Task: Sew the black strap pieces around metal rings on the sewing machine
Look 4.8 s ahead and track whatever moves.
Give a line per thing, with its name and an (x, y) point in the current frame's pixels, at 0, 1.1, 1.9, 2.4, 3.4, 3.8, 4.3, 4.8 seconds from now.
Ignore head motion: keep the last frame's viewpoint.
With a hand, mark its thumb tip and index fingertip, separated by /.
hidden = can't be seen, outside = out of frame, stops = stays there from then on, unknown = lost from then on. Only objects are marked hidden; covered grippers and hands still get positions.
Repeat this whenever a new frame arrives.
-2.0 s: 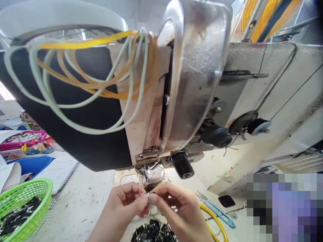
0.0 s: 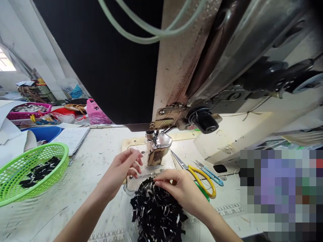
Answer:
black strap piece with metal ring: (152, 179) (162, 178) (160, 187) (160, 182) (160, 183) (163, 187) (160, 152) (157, 144)
left hand: (143, 151)/(145, 159) (165, 185)/(163, 176) (161, 191)/(163, 189) (161, 177)/(157, 178) (162, 182)/(159, 184) (166, 184)/(162, 188) (164, 149)/(156, 156) (152, 141)/(149, 142)
right hand: (156, 182)/(153, 186) (164, 184)/(163, 185) (164, 183)/(164, 189) (160, 186)/(157, 183) (162, 187)/(159, 185) (164, 185)/(165, 190) (161, 149)/(161, 157) (168, 152)/(159, 147)

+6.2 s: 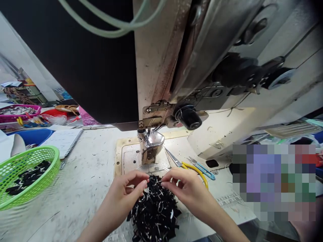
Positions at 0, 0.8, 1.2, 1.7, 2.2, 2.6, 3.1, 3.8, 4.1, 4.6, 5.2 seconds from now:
black strap piece with metal ring: hidden (157, 181) (159, 177) (160, 181) (153, 161) (149, 142) (149, 141) (145, 142) (146, 143) hidden hidden
left hand: (151, 183)/(153, 181) (162, 186)/(162, 180) (158, 176)/(157, 175) (160, 179)/(158, 180) (157, 156)/(150, 162) (147, 138)/(142, 141) (146, 137)/(142, 139) (147, 136)/(144, 139) (144, 136)/(142, 140) (155, 198)/(159, 180) (160, 181)/(160, 181)
right hand: (162, 182)/(162, 188) (163, 181)/(162, 189) (158, 181)/(159, 174) (160, 180)/(159, 183) (155, 158)/(153, 162) (166, 148)/(151, 145) (166, 149)/(150, 145) (167, 177)/(159, 181) (168, 188)/(159, 193) (165, 184)/(166, 190) (160, 187)/(158, 179)

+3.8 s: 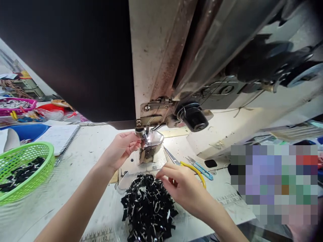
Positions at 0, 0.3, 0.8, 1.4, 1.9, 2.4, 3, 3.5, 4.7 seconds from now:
black strap piece with metal ring: hidden hidden (159, 186) (157, 183) (153, 185) (150, 144) (147, 141) (146, 140) hidden
left hand: (145, 136)/(142, 138) (142, 135)/(140, 139) (152, 201)/(156, 181) (157, 183)/(157, 183) (156, 187)/(154, 188) (150, 140)/(144, 148) (145, 138)/(140, 139) (149, 134)/(143, 138) (161, 192)/(159, 176)
right hand: (165, 178)/(157, 182) (165, 189)/(156, 193) (163, 187)/(163, 193) (157, 190)/(155, 181) (153, 186)/(156, 188) (159, 146)/(151, 145) (164, 150)/(148, 144) (176, 149)/(163, 146) (159, 180)/(158, 182)

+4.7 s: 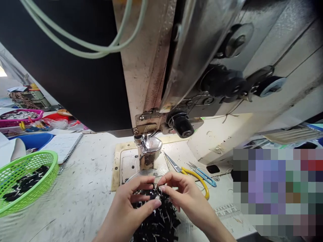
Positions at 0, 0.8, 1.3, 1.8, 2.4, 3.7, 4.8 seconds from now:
black strap piece with metal ring: (157, 187) (152, 190) (152, 188) (150, 189) (151, 178) (145, 145) hidden
left hand: (160, 198)/(159, 182) (155, 192)/(151, 189) (150, 189)/(149, 189) (150, 189)/(150, 187) (152, 177)/(149, 179) (145, 141)/(141, 145) (155, 196)/(158, 191)
right hand: (159, 186)/(158, 188) (153, 190)/(150, 187) (154, 191)/(150, 185) (151, 190)/(148, 189) (152, 172)/(152, 180) (161, 154)/(149, 146) (154, 183)/(154, 192)

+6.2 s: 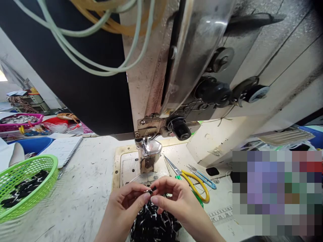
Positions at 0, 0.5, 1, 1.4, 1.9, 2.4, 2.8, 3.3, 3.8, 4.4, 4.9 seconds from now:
black strap piece with metal ring: (151, 192) (151, 192) (149, 188) (148, 154) (146, 149) (146, 149) (144, 150) hidden hidden hidden hidden
left hand: (153, 193)/(152, 193) (153, 194)/(152, 191) (152, 190)/(150, 192) (149, 150)/(144, 158) (146, 146)/(141, 149) (146, 142)/(144, 148) (144, 143)/(142, 147) (144, 185)/(142, 189) (161, 199)/(152, 190) (154, 193)/(155, 192) (154, 196)/(154, 198)
right hand: (150, 200)/(150, 189) (148, 195)/(150, 193) (148, 185)/(151, 192) (155, 157)/(150, 154) (162, 157)/(149, 151) (164, 157)/(153, 150) (163, 194)/(154, 197) (157, 192)/(157, 197) (158, 190)/(158, 195) (155, 198)/(152, 190) (154, 197)/(153, 194)

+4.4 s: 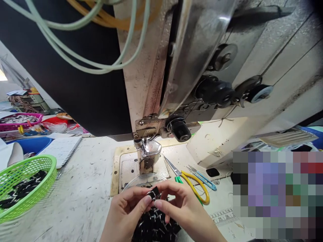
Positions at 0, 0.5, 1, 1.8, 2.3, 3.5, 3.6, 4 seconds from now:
black strap piece with metal ring: (154, 194) (152, 199) (151, 201) (147, 154) (145, 152) hidden hidden hidden
left hand: (153, 195)/(154, 193) (153, 198)/(153, 200) (150, 201)/(152, 205) (145, 148)/(142, 153) (141, 148)/(139, 151) (141, 191)/(142, 187) (147, 198)/(147, 187) (154, 196)/(145, 199)
right hand: (154, 201)/(151, 192) (153, 199)/(152, 196) (150, 203)/(153, 202) (155, 154)/(150, 153) (160, 158)/(146, 154) (152, 193)/(152, 201) (154, 189)/(156, 199) (155, 194)/(157, 203)

